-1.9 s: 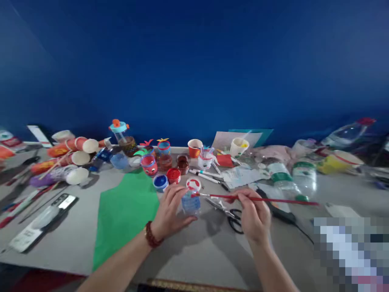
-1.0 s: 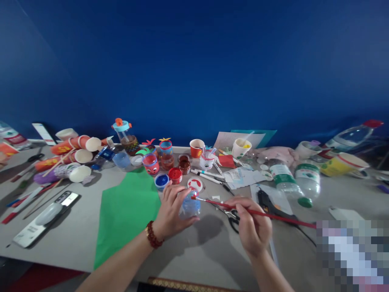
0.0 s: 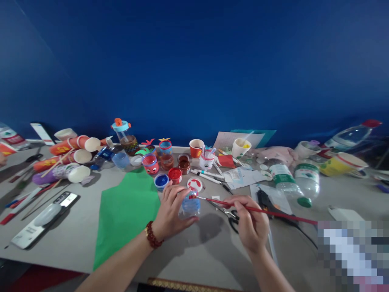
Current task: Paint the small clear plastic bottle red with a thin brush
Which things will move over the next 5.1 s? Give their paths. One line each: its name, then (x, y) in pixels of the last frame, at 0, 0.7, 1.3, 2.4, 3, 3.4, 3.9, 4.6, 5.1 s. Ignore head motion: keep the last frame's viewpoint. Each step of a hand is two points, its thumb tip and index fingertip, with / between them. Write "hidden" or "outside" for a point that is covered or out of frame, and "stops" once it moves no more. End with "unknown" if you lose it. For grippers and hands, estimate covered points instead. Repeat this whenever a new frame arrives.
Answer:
small clear plastic bottle: (190, 205) (191, 205) (192, 204) (197, 211) (195, 210) stops
thin red paintbrush: (258, 210) (258, 210) (264, 218) (222, 215) (224, 211) (260, 204) (273, 208) (269, 205) (262, 201)
left hand: (196, 214)/(191, 191) (195, 214)/(191, 191) (197, 216)/(190, 188) (200, 235)/(189, 188) (197, 234)/(189, 192) (196, 224)/(188, 190) stops
right hand: (236, 201)/(227, 206) (238, 201)/(230, 205) (245, 196)/(234, 192) (206, 226)/(204, 194) (212, 221)/(211, 188) (262, 199)/(242, 193) (258, 198)/(248, 205) (255, 196)/(245, 204) (254, 194)/(243, 201)

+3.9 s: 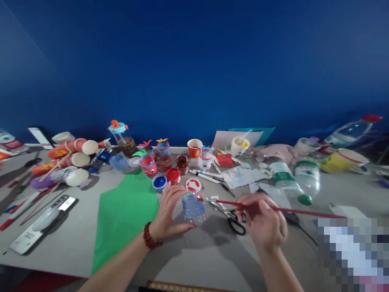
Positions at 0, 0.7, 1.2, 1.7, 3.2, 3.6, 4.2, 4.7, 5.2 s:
thin red paintbrush: (270, 208) (267, 205) (260, 201) (256, 200) (259, 200) (263, 209) (260, 210) stops
right hand: (256, 198)/(246, 206) (253, 196)/(243, 204) (251, 194)/(241, 201) (251, 192)/(241, 199) (255, 193)/(246, 200) (252, 200)/(240, 207) (250, 201)/(238, 208) (252, 199)/(240, 207) (249, 202)/(237, 209)

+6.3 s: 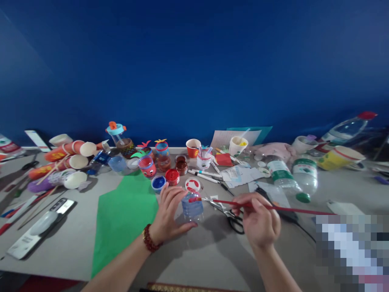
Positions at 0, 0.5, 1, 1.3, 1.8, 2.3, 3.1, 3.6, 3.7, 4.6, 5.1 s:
thin red paintbrush: (260, 207) (263, 203) (213, 211) (212, 215) (222, 213) (221, 208) (264, 202) (257, 201) (257, 201) (253, 202) (253, 202)
left hand: (196, 222)/(188, 193) (196, 224)/(187, 193) (199, 229)/(189, 193) (199, 229)/(192, 196) (194, 240)/(188, 194) (195, 234)/(187, 194) (194, 227)/(188, 194) stops
right hand: (253, 197)/(241, 204) (252, 193)/(239, 187) (201, 226)/(200, 191) (203, 222)/(196, 195) (203, 229)/(202, 195) (211, 216)/(208, 188) (256, 192)/(243, 203) (250, 192)/(238, 202) (252, 191)/(240, 201) (243, 197)/(237, 201) (247, 196)/(241, 201)

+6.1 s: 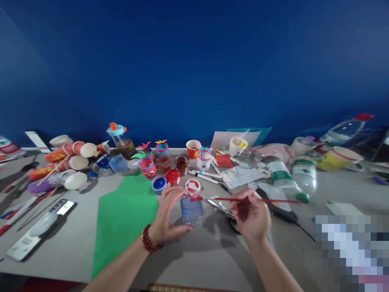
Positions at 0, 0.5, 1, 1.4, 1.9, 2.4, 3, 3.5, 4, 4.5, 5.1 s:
thin red paintbrush: (247, 200) (242, 199) (239, 199) (238, 199) (238, 197) (258, 207) (255, 210) (255, 210) (254, 207) (253, 206) (258, 204)
left hand: (194, 232)/(184, 193) (193, 232)/(183, 192) (193, 232)/(182, 192) (193, 232)/(182, 192) (193, 231)/(182, 192) (196, 222)/(188, 193) stops
right hand: (246, 195)/(241, 200) (245, 195)/(239, 199) (243, 195)/(238, 199) (243, 194)/(237, 199) (243, 193)/(238, 197) (247, 202)/(241, 206) (240, 206)/(232, 208) (240, 205)/(233, 207) (243, 203)/(235, 205) (243, 202)/(235, 204) (252, 200)/(244, 202)

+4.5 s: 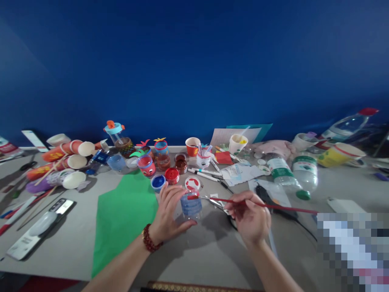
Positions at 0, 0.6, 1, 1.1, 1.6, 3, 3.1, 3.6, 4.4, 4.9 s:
thin red paintbrush: (254, 204) (259, 203) (251, 212) (229, 209) (212, 213) (264, 198) (259, 197) (254, 200) (252, 199) (248, 197)
right hand: (244, 200)/(236, 202) (253, 198)/(245, 201) (229, 197)/(221, 191) (214, 208)/(209, 192) (204, 220)/(196, 196) (254, 190)/(239, 192) (254, 190)/(241, 196) (245, 193)/(236, 199) stops

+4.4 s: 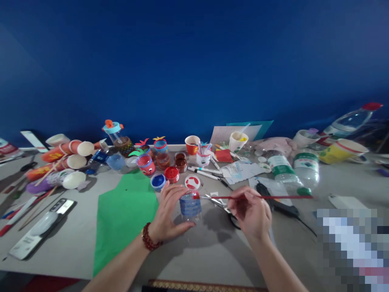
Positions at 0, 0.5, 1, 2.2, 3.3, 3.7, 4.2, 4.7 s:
thin red paintbrush: (252, 197) (248, 196) (247, 195) (251, 197) (247, 191) (258, 193) (256, 196) (242, 188)
left hand: (195, 225)/(188, 192) (194, 226)/(188, 191) (194, 226)/(187, 192) (194, 227)/(188, 192) (194, 220)/(186, 191) (196, 219)/(188, 191) (196, 217)/(187, 190) (196, 223)/(188, 191)
right hand: (244, 192)/(235, 198) (242, 191)/(235, 197) (243, 190)/(236, 196) (244, 192)/(236, 198) (242, 189)/(241, 192) (240, 190)/(238, 196) (241, 193)/(237, 195) (236, 184)/(235, 190)

